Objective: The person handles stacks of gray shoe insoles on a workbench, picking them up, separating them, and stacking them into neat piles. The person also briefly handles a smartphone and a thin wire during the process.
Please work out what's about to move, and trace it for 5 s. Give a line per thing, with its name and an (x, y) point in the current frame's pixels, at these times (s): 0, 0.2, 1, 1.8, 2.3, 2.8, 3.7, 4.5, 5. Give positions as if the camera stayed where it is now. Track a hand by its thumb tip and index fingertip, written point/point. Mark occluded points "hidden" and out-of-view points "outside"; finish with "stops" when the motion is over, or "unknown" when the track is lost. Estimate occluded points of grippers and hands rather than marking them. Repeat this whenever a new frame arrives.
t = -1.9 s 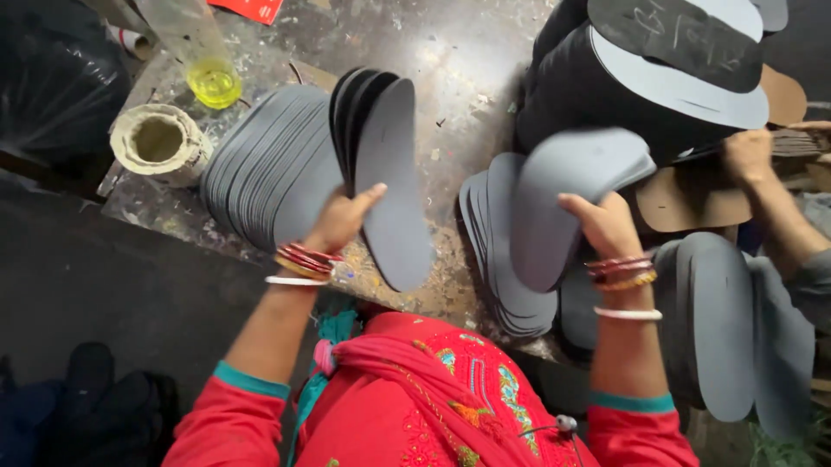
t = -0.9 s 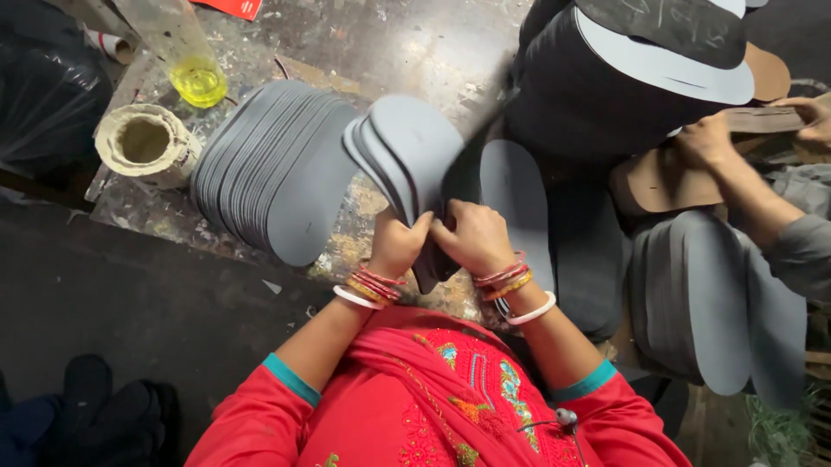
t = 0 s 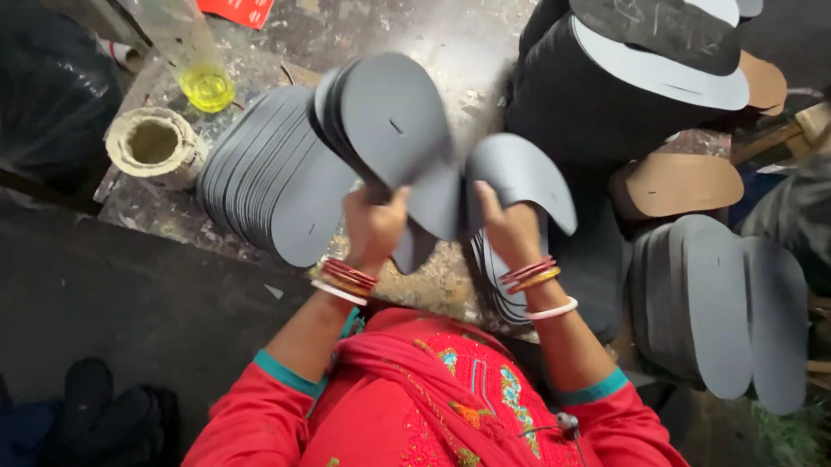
small bunch of gray and black insoles: (387, 143) (373, 136) (401, 221) (401, 221) (401, 221) (401, 221) (402, 208) (400, 201) (403, 192)
black insole: (522, 179) (544, 184) (516, 195) (579, 218) (507, 233) (618, 214) (588, 251) stops
left hand: (406, 189)/(401, 193) (377, 181)/(371, 180) (472, 261)/(456, 207) (375, 234)/(347, 210) (375, 218)/(343, 203) (379, 221)/(353, 202) (423, 263)/(431, 276) (421, 257)/(422, 277) (412, 234)/(417, 237)
right hand: (500, 180)/(498, 189) (554, 176)/(556, 199) (508, 194)/(502, 179) (603, 233)/(608, 193) (519, 283)/(504, 251) (602, 275)/(594, 247) (439, 268)/(443, 265) (435, 267)/(440, 261) (423, 242)/(428, 225)

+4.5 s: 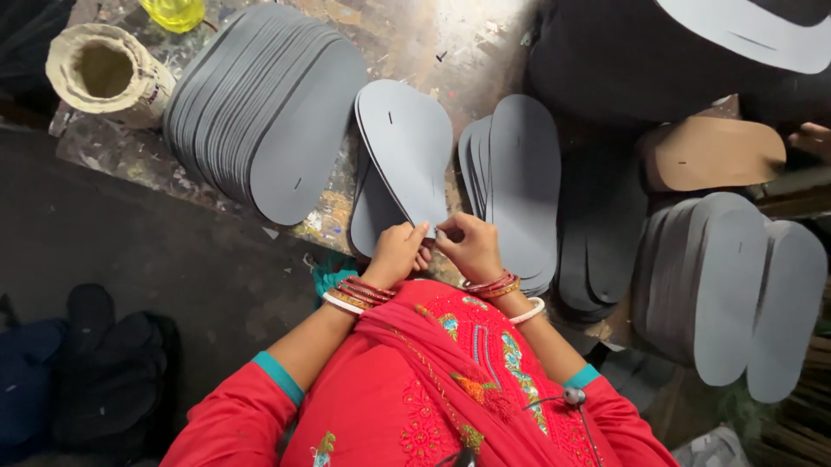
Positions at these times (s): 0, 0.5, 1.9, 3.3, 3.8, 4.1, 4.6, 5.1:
small bunch of gray and black insoles: (403, 162) (406, 151) (395, 173) (393, 189) stops
black insole: hidden hidden (616, 102) (614, 245) stops
black insole: hidden hidden hidden hidden hidden (480, 147) (507, 182) (539, 175)
black insole: hidden hidden hidden (434, 188) (450, 200) (453, 167) (439, 167) (435, 194)
left hand: (424, 223)/(425, 243) (415, 197)/(420, 199) (400, 146)/(387, 167) (450, 204)/(450, 196) (435, 182)/(440, 196) (455, 194)/(456, 192) (454, 202)/(458, 200) (476, 195)/(469, 209)
right hand: (439, 234)/(444, 228) (426, 207)/(432, 187) (620, 158)/(632, 178) (463, 213)/(458, 200) (470, 207)/(453, 199) (461, 213)/(448, 200) (505, 211)/(498, 208) (511, 199)/(506, 223)

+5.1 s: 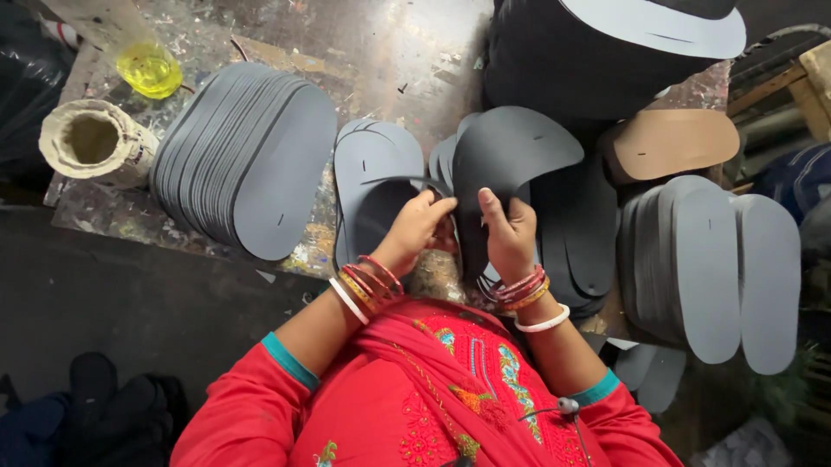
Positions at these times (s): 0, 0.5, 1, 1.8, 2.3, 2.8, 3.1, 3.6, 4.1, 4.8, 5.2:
small bunch of gray and black insoles: (374, 192) (374, 192) (374, 192) (374, 192) (374, 192) (374, 192) (374, 192) (374, 192) (387, 200) (431, 200) (451, 187)
black insole: (504, 169) (682, 193) (557, 173) (579, 221) (579, 221) (579, 221) (579, 221) (579, 221) (579, 221) (579, 221) hidden
black insole: (403, 192) (347, 153) (367, 198) (367, 198) (367, 198) (367, 198) (367, 198) (367, 198) (399, 203) (432, 204) (511, 189)
gray insole: hidden hidden hidden (405, 178) (412, 177) (410, 179) (411, 194) (441, 178) (509, 189) (509, 189) hidden
left hand: (452, 197)/(447, 211) (380, 183)/(364, 202) (447, 255)/(428, 227) (412, 230)/(411, 216) (414, 223)/(416, 233) (415, 242)/(408, 248) (390, 243)/(396, 244) (393, 256)/(390, 254) (356, 217)/(347, 210) (413, 211)/(425, 201) (438, 208)/(455, 211)
right hand: (484, 196)/(483, 220) (690, 177)/(674, 187) (553, 161)/(571, 171) (429, 224)/(427, 215) (437, 228)/(446, 224) (443, 219)/(438, 211) (498, 135)/(491, 148) (482, 189)/(488, 161) (429, 229)/(447, 196) (457, 212)/(467, 185) (562, 216)/(573, 198)

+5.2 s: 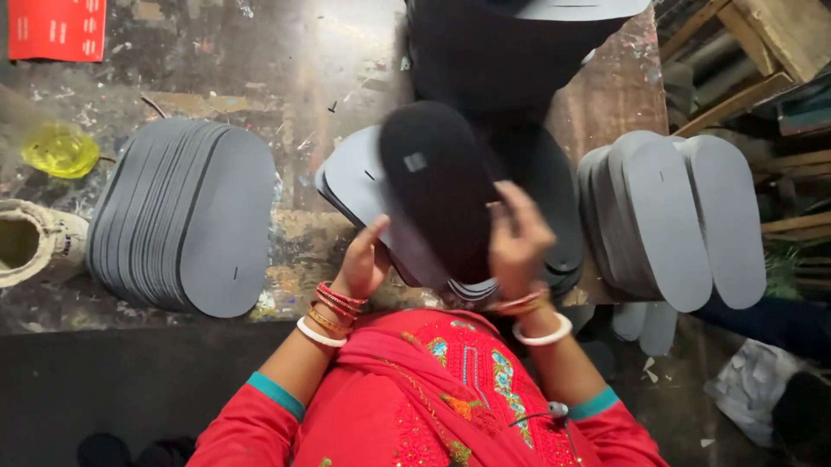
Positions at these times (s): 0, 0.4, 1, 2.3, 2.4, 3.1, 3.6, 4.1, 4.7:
small bunch of gray and black insoles: (374, 208) (389, 203) (357, 207) (386, 202) (378, 202) (366, 210) (339, 206) (364, 196) (352, 202)
black insole: (439, 192) (530, 215) hidden hidden hidden hidden hidden hidden hidden
gray insole: hidden hidden hidden (415, 209) (406, 207) (444, 204) hidden hidden hidden
black insole: hidden hidden hidden hidden hidden (521, 176) (535, 211) (535, 211) hidden
black insole: hidden hidden hidden hidden hidden hidden hidden (432, 205) (536, 207)
left hand: (384, 221)/(402, 219) (387, 229)/(402, 219) (358, 226)/(375, 216) (376, 224)/(394, 221) (373, 223)/(389, 220) (354, 219)/(378, 205) (363, 222)/(380, 211) (376, 214)/(398, 203) (364, 222)/(377, 229)
right hand: (500, 204)/(507, 184) (442, 219)/(463, 184) (417, 221)/(439, 183) (491, 205)/(513, 175) (444, 220)/(455, 185) (548, 185)/(561, 183) (444, 217)/(446, 187) (487, 217)/(496, 199) (452, 217)/(455, 187)

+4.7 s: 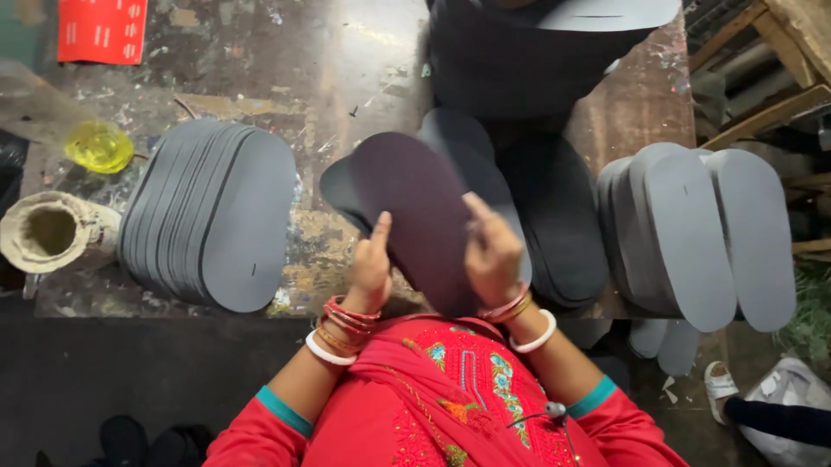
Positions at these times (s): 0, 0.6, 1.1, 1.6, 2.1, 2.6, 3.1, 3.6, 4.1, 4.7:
thick stack of gray and black insoles: (217, 214) (217, 214) (220, 204) (317, 253) (320, 282) (307, 257) (297, 283) (387, 220) (370, 222) (407, 228)
black insole: hidden (537, 162) (525, 219) (525, 219) (525, 219) hidden hidden hidden hidden hidden
gray insole: hidden hidden hidden hidden hidden hidden hidden (397, 221) (466, 196) (466, 196)
left hand: (380, 228)/(393, 235) (328, 207)/(309, 178) (248, 232)/(210, 211) (306, 271)/(288, 235) (191, 235)/(173, 221) (235, 251)/(181, 221) (157, 283)/(176, 249) (384, 257)/(391, 227) (356, 242)/(365, 226) (393, 243)/(401, 235)
right hand: (467, 225)/(471, 195) (560, 194)/(573, 182) (348, 224)/(326, 191) (337, 265)/(305, 234) (353, 264)/(321, 257) (330, 262)/(284, 234) (338, 282)/(317, 249) (424, 201)/(438, 166) (492, 191)/(508, 160) (553, 197)/(576, 177)

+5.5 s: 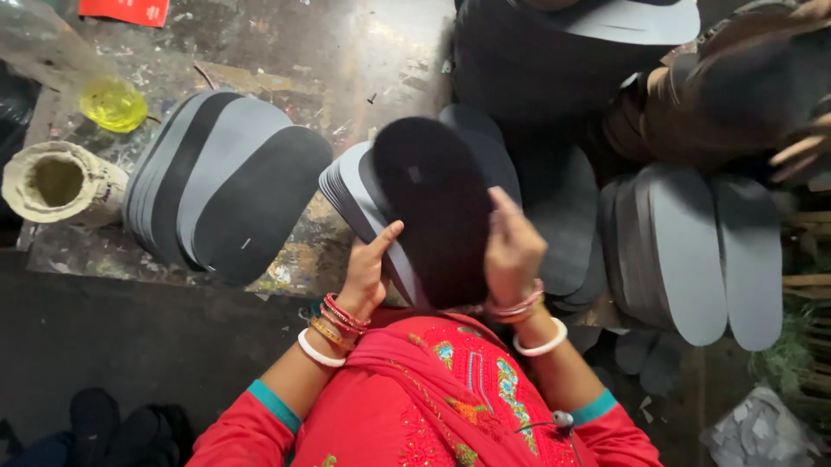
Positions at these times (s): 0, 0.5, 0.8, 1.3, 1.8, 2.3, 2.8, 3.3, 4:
thick stack of gray and black insoles: (383, 221) (395, 220) (383, 214) (383, 211) (418, 211) (412, 217) (404, 222) (391, 226) (384, 227)
black insole: hidden (585, 216) (595, 216) (487, 199) (585, 195) (576, 210) hidden hidden hidden
left hand: (397, 228)/(396, 212) (380, 227)/(381, 215) (357, 222)/(363, 212) (351, 218)/(358, 201) (400, 224)/(402, 212) (393, 227)/(398, 216) (396, 230)/(395, 213) (389, 231)/(388, 213) (383, 238)/(379, 220)
right hand: (497, 213)/(503, 188) (648, 198)/(647, 181) (665, 184)/(663, 169) (541, 186)/(544, 181) (556, 200)/(583, 182) (595, 204)/(618, 189) (537, 194)/(549, 168) (522, 194)/(527, 164) (459, 219)/(469, 202)

